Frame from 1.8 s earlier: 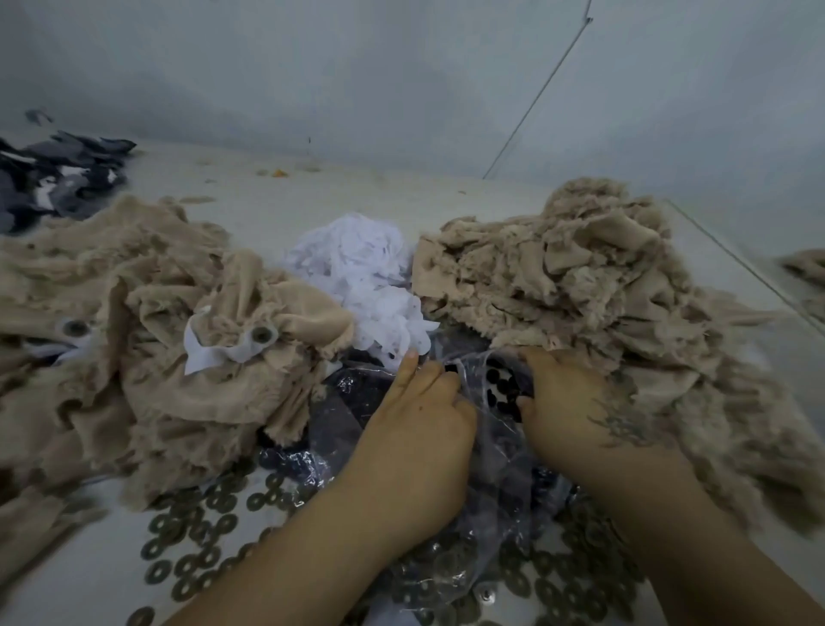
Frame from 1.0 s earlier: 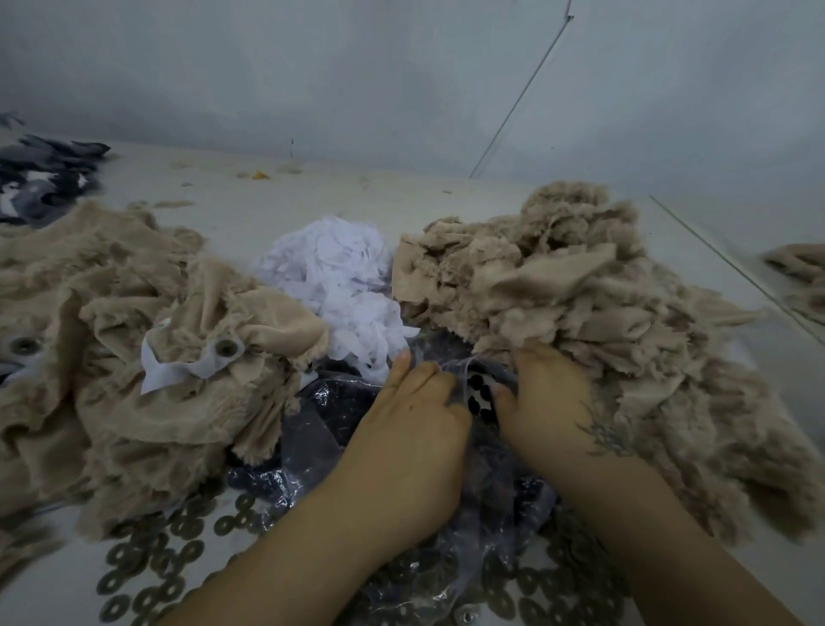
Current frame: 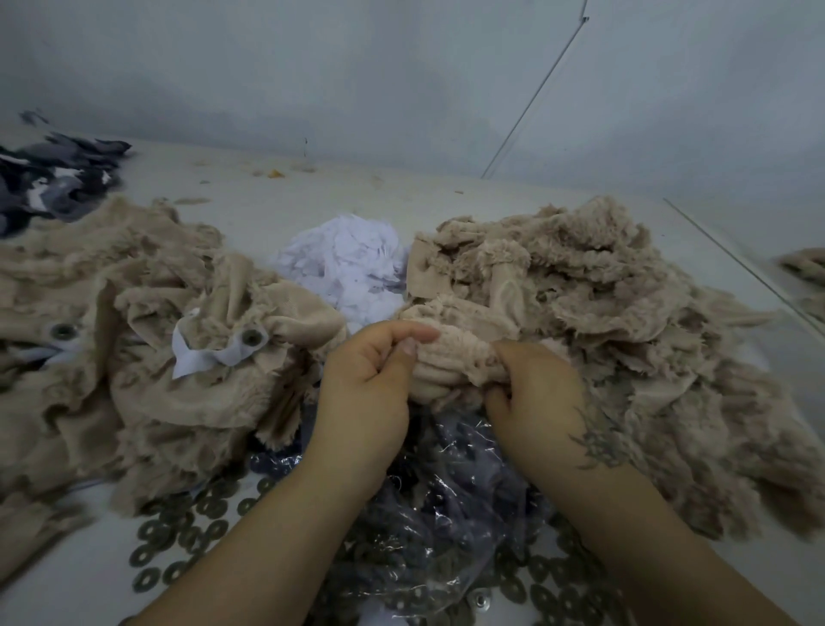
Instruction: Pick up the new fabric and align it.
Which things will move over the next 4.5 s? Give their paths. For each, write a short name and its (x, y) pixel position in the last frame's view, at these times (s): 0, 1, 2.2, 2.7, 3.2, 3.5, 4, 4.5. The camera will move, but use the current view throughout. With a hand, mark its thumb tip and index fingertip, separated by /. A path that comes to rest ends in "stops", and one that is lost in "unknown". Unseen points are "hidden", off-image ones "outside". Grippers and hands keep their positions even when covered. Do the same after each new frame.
tan furry fabric piece: (454, 351) (391, 371) (383, 381) (388, 409) (410, 430) (391, 446) (406, 437) (426, 455)
flat tan fabric piece: hidden hidden (479, 336) (519, 371) stops
left hand: (410, 340)/(441, 336) (395, 393)/(400, 389) (352, 370)/(375, 350) (377, 385)/(394, 369) (352, 360)/(358, 391) (351, 363)/(375, 374) (337, 364)/(327, 387) (376, 401)/(398, 359)
right hand: (487, 385)/(478, 350) (420, 405)/(415, 347) (478, 378)/(497, 309) (428, 432)/(416, 361) (449, 351)/(405, 384) (391, 399)/(358, 405) (440, 353)/(394, 390) (426, 377)/(402, 394)

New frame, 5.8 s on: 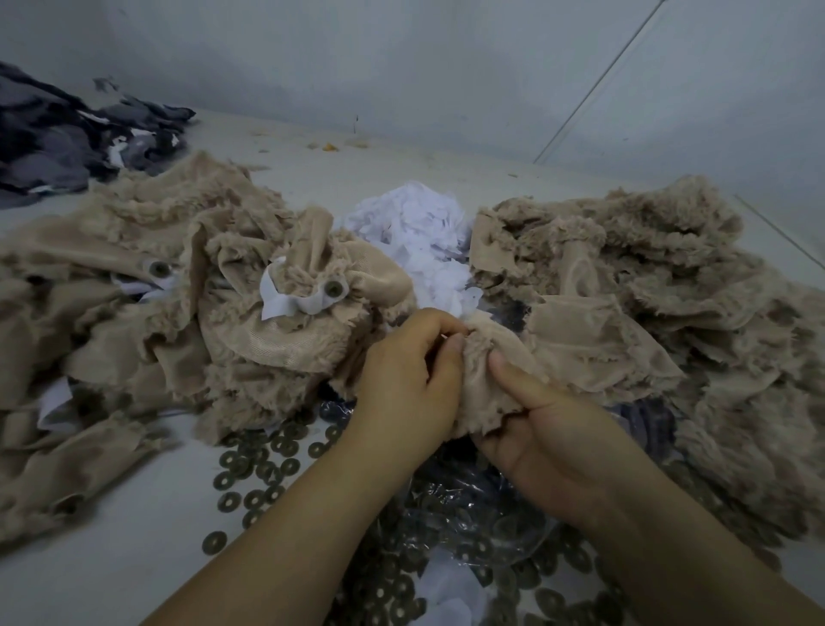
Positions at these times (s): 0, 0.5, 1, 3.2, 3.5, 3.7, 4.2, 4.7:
tan furry fabric piece: (487, 377) (494, 385) (490, 387) (496, 387) (491, 385) (488, 383) (498, 375) (507, 393)
left hand: (454, 333)/(469, 336) (480, 345)/(481, 353) (472, 330)/(471, 356) (479, 347)/(477, 354) (471, 343)/(473, 350) (471, 339)/(470, 345) (472, 337)/(469, 348) (489, 358)/(477, 363)
right hand: (483, 352)/(452, 343) (502, 342)/(465, 346) (487, 356)/(463, 342) (568, 358)/(551, 347) (539, 384)/(534, 400) (515, 409)/(511, 415) (495, 361)/(476, 343) (496, 365)/(488, 384)

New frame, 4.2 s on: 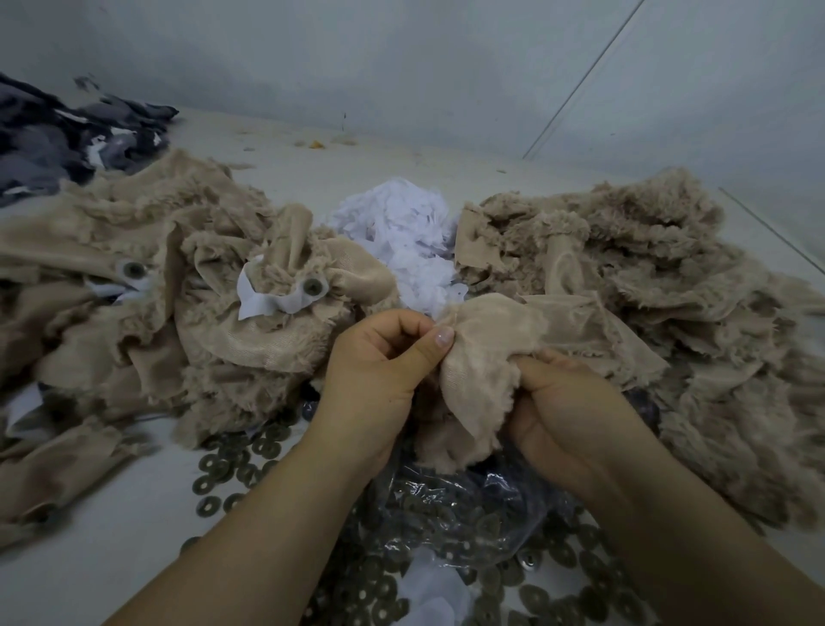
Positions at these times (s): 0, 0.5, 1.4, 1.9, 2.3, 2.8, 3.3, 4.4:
tan furry fabric piece: (480, 372) (490, 390) (481, 393) (481, 395) (480, 395) (492, 394) (482, 384) (476, 390)
left hand: (452, 333)/(449, 345) (470, 355)/(459, 360) (465, 356)/(470, 358) (460, 352)/(465, 359) (455, 351)/(454, 370) (460, 363)/(476, 356) (461, 372)/(460, 352) (462, 368)/(460, 354)
right hand: (477, 357)/(458, 340) (479, 361)/(469, 380) (482, 349)/(464, 346) (484, 351)/(466, 343) (484, 354)/(463, 345) (482, 354)/(470, 351) (477, 365)/(475, 375) (475, 356)/(462, 338)

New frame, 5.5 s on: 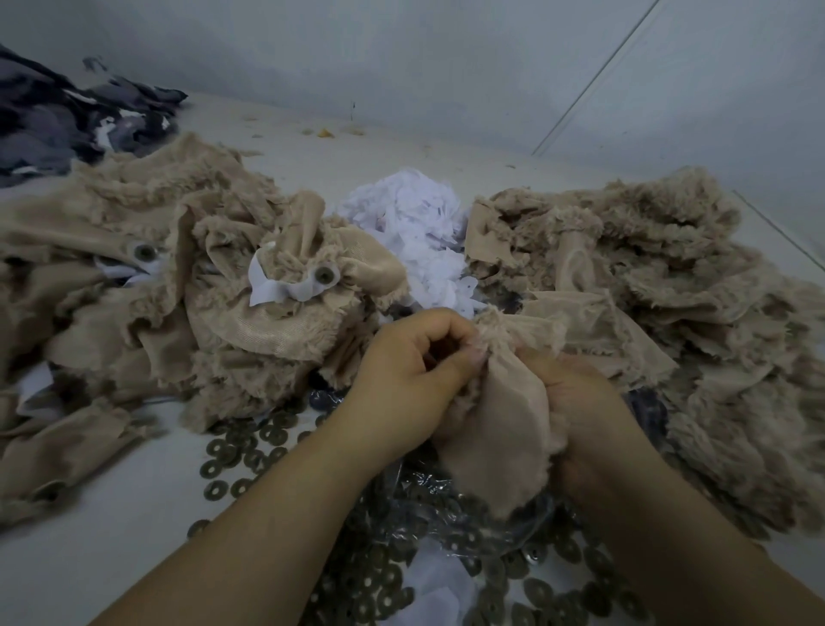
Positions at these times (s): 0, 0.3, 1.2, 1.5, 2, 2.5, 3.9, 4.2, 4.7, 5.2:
tan furry fabric piece: (503, 407) (496, 413) (522, 361) (522, 362) (517, 361) (524, 368) (509, 390) (510, 389) (509, 385) (512, 378)
left hand: (480, 350)/(474, 365) (465, 328)/(449, 371) (493, 441)/(485, 432) (508, 438)/(489, 439) (504, 526)/(515, 512) (501, 412)/(499, 414) (483, 370)/(489, 359) (489, 376)/(485, 372) (497, 379)/(490, 373) (477, 358)/(473, 367)
right hand: (497, 342)/(472, 363) (500, 342)/(473, 353) (537, 319)/(524, 325) (536, 322)/(521, 332) (532, 331)/(520, 333) (525, 338)/(515, 347) (496, 358)/(491, 368) (502, 359)/(482, 352) (500, 356)/(480, 350) (538, 318)/(479, 329)

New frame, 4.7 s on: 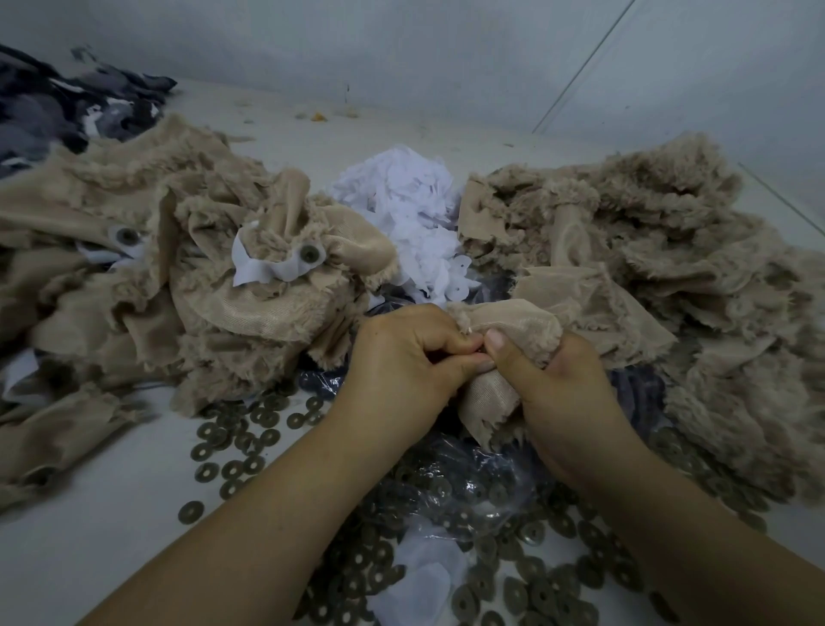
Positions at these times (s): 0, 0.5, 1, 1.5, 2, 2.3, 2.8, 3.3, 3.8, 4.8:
tan furry fabric piece: (500, 361) (503, 353) (480, 369) (473, 360) (433, 323) (435, 325) (446, 332) (457, 349) (479, 371) (475, 381)
left hand: (488, 355)/(481, 349) (468, 335)/(464, 343) (447, 290)/(446, 330) (445, 296)/(450, 315) (403, 271)/(414, 293) (409, 273)/(417, 295) (427, 279)/(431, 298) (447, 291)/(447, 307) (470, 319)/(469, 323) (479, 339)/(466, 344)
right hand: (491, 331)/(471, 327) (527, 290)/(470, 305) (501, 314)/(459, 316) (516, 303)/(486, 316) (431, 420)/(409, 400) (442, 408)/(436, 405) (490, 323)/(482, 324) (508, 309)/(490, 308) (472, 342)/(463, 324) (488, 335)/(486, 312)

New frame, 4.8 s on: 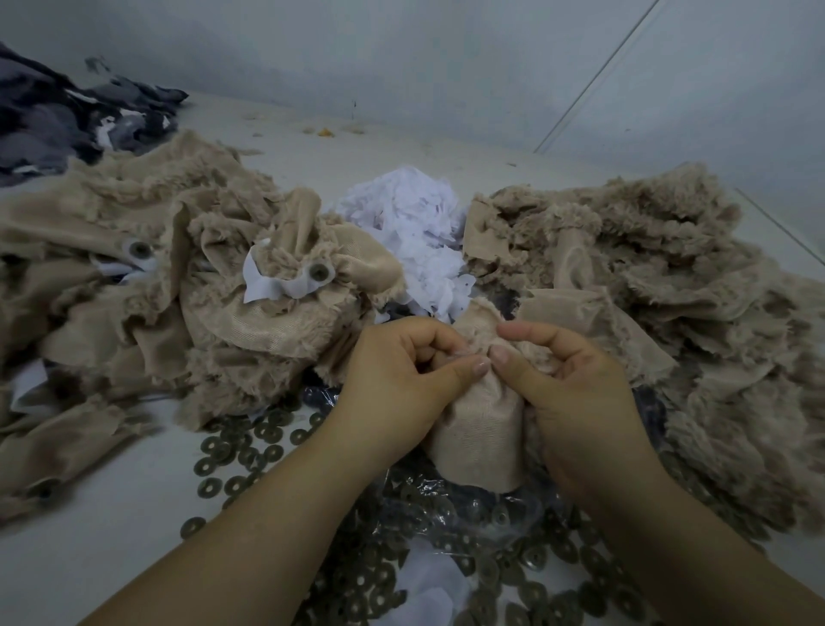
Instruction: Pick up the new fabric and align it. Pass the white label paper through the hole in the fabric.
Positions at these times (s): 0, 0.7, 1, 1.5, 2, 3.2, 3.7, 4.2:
tan furry fabric piece: (480, 403) (474, 410) (469, 413) (459, 413) (440, 403) (456, 427) (446, 410) (458, 427)
white label strip: hidden hidden hidden (437, 290) (446, 294) (452, 297) (451, 286) (439, 332)
left hand: (484, 361)/(472, 365) (466, 367)/(482, 370) (431, 333)/(439, 320) (422, 285)/(420, 301) (426, 247)/(436, 263) (427, 275)/(429, 284) (428, 271)/(436, 278) (404, 281)/(411, 288)
right hand: (493, 358)/(492, 334) (481, 374)/(478, 341) (483, 374)/(477, 346) (467, 364)/(481, 292) (432, 348)/(421, 333) (446, 369)/(436, 311) (433, 352)/(428, 340) (454, 365)/(453, 312)

